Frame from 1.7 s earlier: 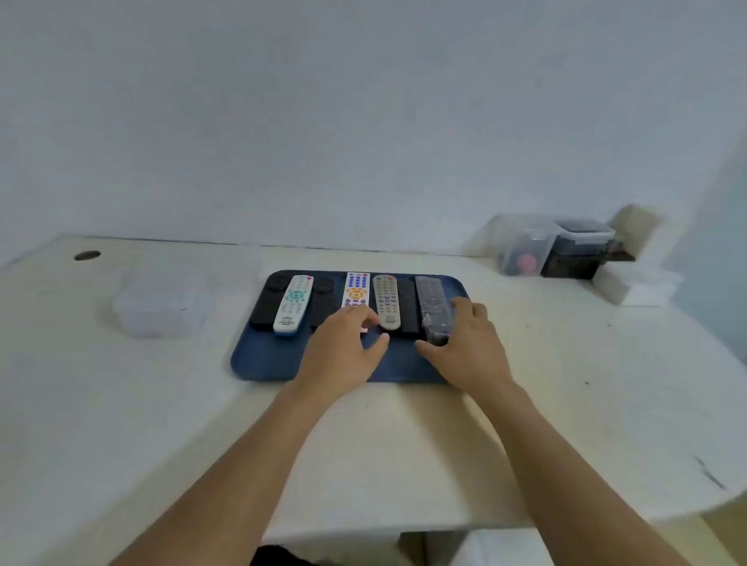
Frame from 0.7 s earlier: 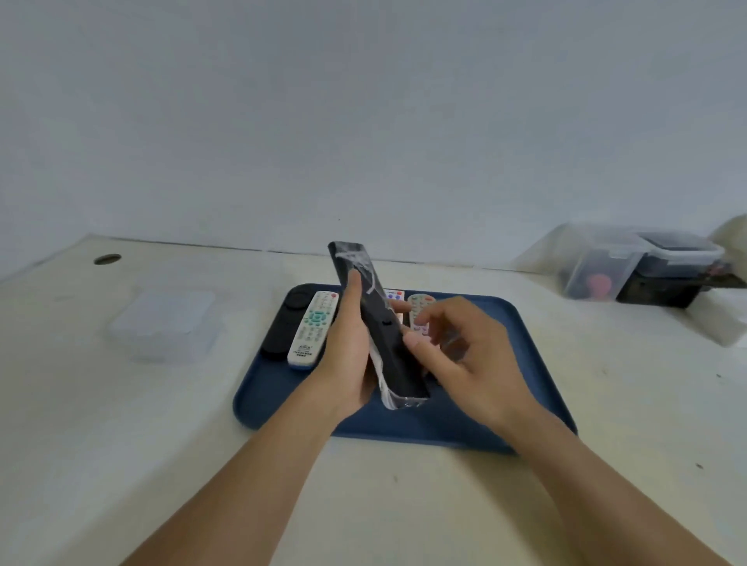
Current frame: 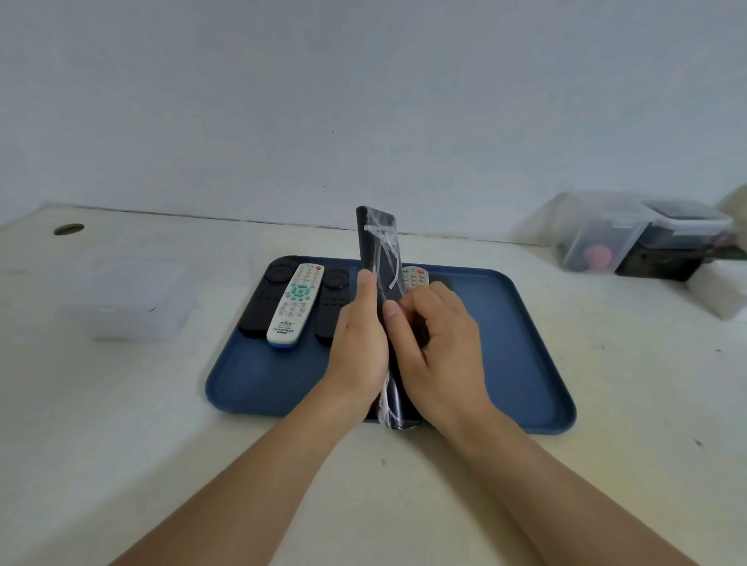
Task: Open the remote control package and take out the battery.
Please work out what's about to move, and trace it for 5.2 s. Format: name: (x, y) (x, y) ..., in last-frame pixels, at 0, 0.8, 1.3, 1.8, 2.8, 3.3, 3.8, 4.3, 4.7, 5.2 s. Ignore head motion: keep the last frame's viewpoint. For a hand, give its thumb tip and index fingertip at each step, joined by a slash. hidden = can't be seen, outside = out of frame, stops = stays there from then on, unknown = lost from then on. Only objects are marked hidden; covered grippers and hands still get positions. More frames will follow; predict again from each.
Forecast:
black remote in plastic wrap: (385, 313) (406, 328) (400, 318) (384, 306) (369, 302) (369, 299) (371, 272) (442, 338) (453, 372) (434, 368)
black battery cover: hidden (526, 339) (527, 351) (529, 362) stops
red battery: hidden (414, 355) (408, 355) hidden hidden (397, 338) (427, 315) (439, 302) (449, 291) (446, 294)
red battery: hidden (421, 355) (416, 352) (410, 342) (398, 322) hidden hidden hidden hidden hidden
left hand: (370, 271)/(426, 304) (425, 315)/(435, 318) (387, 287)/(412, 285) (384, 284)/(388, 273) (366, 278)/(366, 264) (366, 278)/(375, 268) (408, 287)/(389, 241) (452, 324)/(466, 261) (463, 327)/(442, 275) (455, 324)/(448, 293)
right hand: (392, 303)/(404, 329) (492, 314)/(498, 310) (429, 336)/(429, 322) (412, 340)/(406, 325) (396, 321)/(397, 299) (408, 305)/(408, 308) (434, 282)/(435, 318) (481, 275)/(491, 275) (462, 268)/(463, 271) (469, 268)/(447, 277)

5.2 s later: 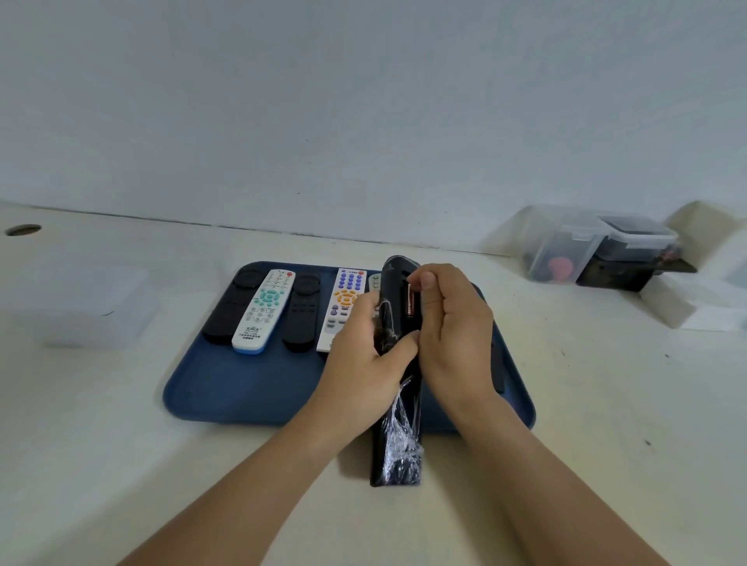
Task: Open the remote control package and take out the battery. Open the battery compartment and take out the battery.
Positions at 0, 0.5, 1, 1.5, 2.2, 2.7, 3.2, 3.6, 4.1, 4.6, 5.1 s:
black remote in plastic wrap: (399, 373) (394, 377) (392, 384) (389, 373) (319, 380) (362, 394) (330, 396) stops
large clear hinged box: hidden hidden hidden hidden hidden hidden (147, 273) (153, 258) (201, 233) (386, 286) (508, 249)
small frosted battery box: (91, 306) (91, 306) (91, 306) (91, 306) (91, 306) (91, 306) (91, 306) (79, 294) (64, 305) stops
left hand: (420, 330)/(414, 299) (422, 333)/(416, 312) (420, 337)/(416, 315) (407, 329)/(406, 311) (354, 372)/(366, 338) (357, 440)/(350, 371) (122, 320)/outside (119, 314)/(21, 272) (47, 272)/outside (337, 246)/(311, 236) (534, 321)/(453, 217)
right hand: (433, 275)/(413, 284) (425, 271)/(415, 282) (419, 285)/(417, 283) (429, 302)/(432, 303) (381, 338)/(403, 381) (428, 357)/(481, 378) (150, 303)/(189, 252) (154, 287)/(208, 251) (189, 270)/(259, 237) (469, 265)/(511, 318) (534, 347)/(544, 304)

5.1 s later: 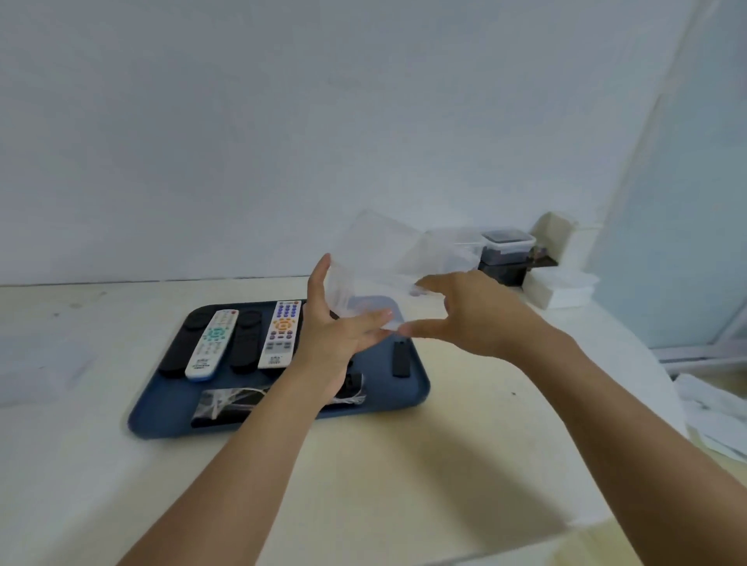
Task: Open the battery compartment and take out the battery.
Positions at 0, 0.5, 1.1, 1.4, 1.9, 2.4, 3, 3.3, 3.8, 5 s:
large clear hinged box: (399, 268) (464, 315) (475, 325) stops
small frosted battery box: (37, 368) (37, 368) (37, 368) (37, 368) (37, 368) (30, 344) (38, 365) (76, 362) (103, 378) (120, 380)
left hand: (397, 315)/(340, 252) (442, 349)/(426, 285) (470, 340)/(432, 294) (423, 322)/(420, 308) (120, 363)/(16, 346) (89, 357)/outside (89, 366)/(40, 356) (121, 376)/(27, 363) (45, 381)/(48, 346) (38, 385)/(56, 359)
right hand: (397, 332)/(411, 303) (464, 347)/(479, 336) (470, 320)/(472, 338) (485, 318)/(475, 330) (158, 344)/(165, 332) (18, 365)/(56, 318) (27, 346)/(75, 351) (86, 282)/(103, 296) (107, 362)/(107, 363) (102, 369)/(97, 380)

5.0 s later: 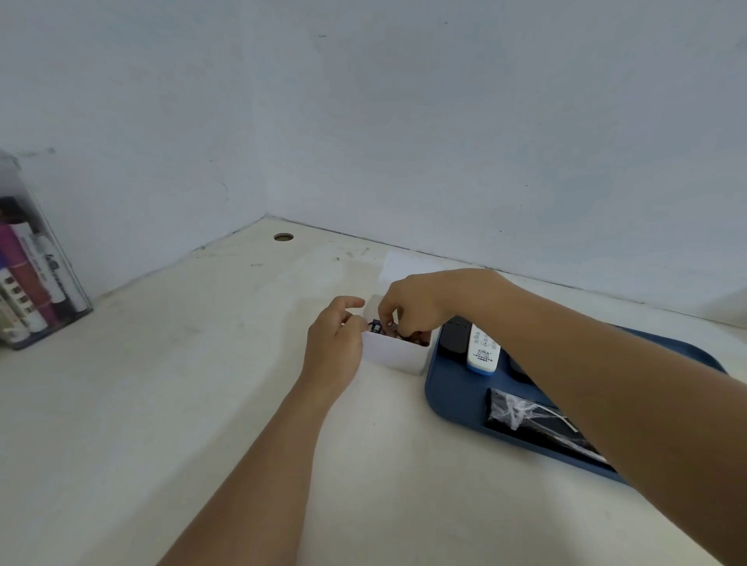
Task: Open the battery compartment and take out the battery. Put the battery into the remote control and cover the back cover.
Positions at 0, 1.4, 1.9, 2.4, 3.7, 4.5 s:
black remote in plastic wrap: (552, 432) (552, 432) (552, 432) (574, 435) (591, 358) (598, 438)
blue and silver battery: hidden (721, 351) (703, 392) (685, 398) outside hidden
blue and silver battery: hidden hidden (622, 364) (639, 405) (611, 300) (609, 355)
left hand: (352, 322)/(365, 304) (713, 398)/(716, 391) (606, 344)/(617, 385) (673, 506)/(632, 421) (724, 337)/(625, 326) (657, 404)/(620, 376)
right hand: (401, 327)/(393, 334) (733, 329)/(716, 345) (701, 373)/(691, 375) (677, 379)/(689, 385) outside (652, 388)/(652, 374)

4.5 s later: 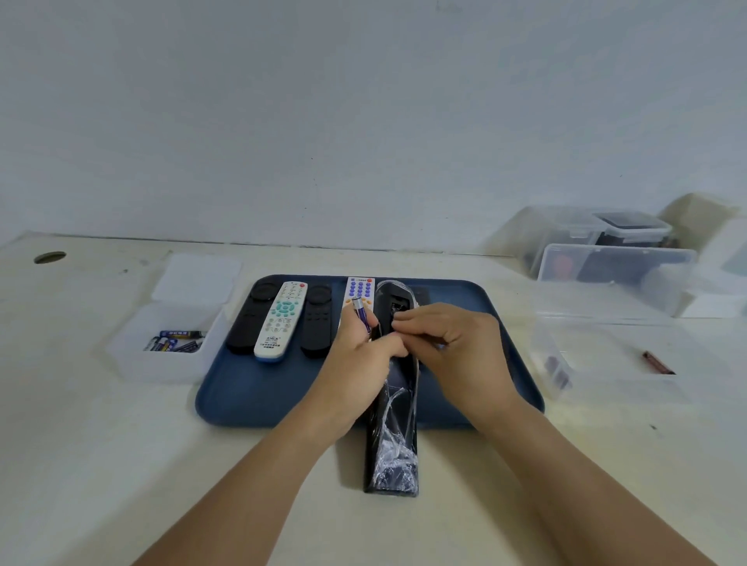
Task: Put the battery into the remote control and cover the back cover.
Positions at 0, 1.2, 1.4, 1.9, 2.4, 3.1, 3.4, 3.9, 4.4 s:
black remote in plastic wrap: (394, 387) (382, 385) (378, 387) (390, 415) (392, 399) stops
blue and silver battery: hidden (395, 314) (391, 313) (402, 321) (413, 329) (405, 331) stops
blue and silver battery: (362, 314) (359, 313) (355, 310) (391, 316) (430, 323) (422, 326) (419, 327) (415, 328) (416, 332)
left hand: (401, 348)/(376, 331) (405, 319)/(381, 323) (389, 328)/(373, 328) (413, 336)/(414, 303) (410, 337)/(405, 309) (414, 335)/(406, 312) (410, 333)/(399, 315) (414, 336)/(413, 330) (409, 334)/(418, 331)
right hand: (399, 334)/(398, 322) (406, 322)/(396, 310) (403, 325)/(393, 313) (396, 320)/(388, 303) (439, 302)/(446, 300) (414, 317)/(416, 309) (415, 322)/(414, 331) (486, 350)/(485, 317) (515, 375)/(509, 374)

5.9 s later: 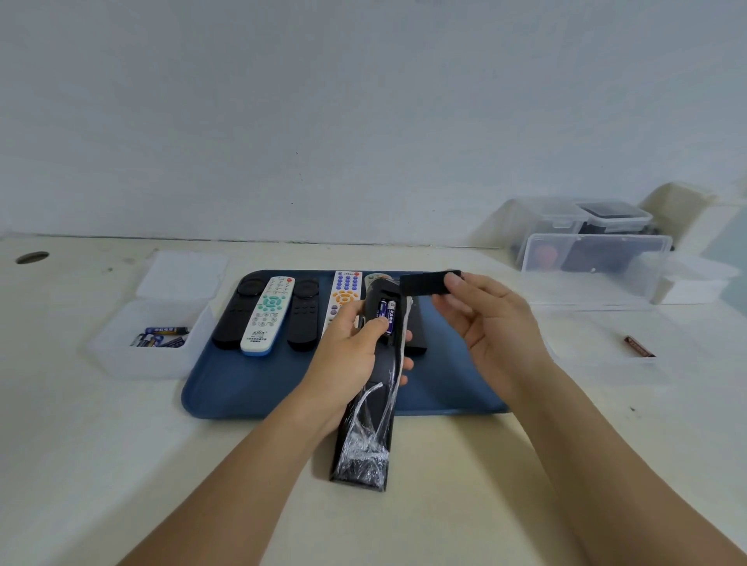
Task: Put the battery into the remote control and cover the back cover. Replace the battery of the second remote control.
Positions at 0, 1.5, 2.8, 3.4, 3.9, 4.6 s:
black remote in plastic wrap: (373, 383) (374, 383) (460, 319) (453, 309) (450, 305) (447, 303)
black battery cover: (430, 284) (389, 317) hidden hidden hidden hidden
left hand: (386, 317)/(395, 306) (378, 306)/(395, 312) (409, 362)/(409, 318) (407, 361)/(409, 318) (404, 362)/(404, 309) (401, 359)/(397, 316)
right hand: (447, 280)/(446, 278) (387, 337)/(377, 322) (475, 331)/(450, 326) (447, 363)/(459, 349) (417, 335)/(431, 320) (466, 293)/(451, 303)

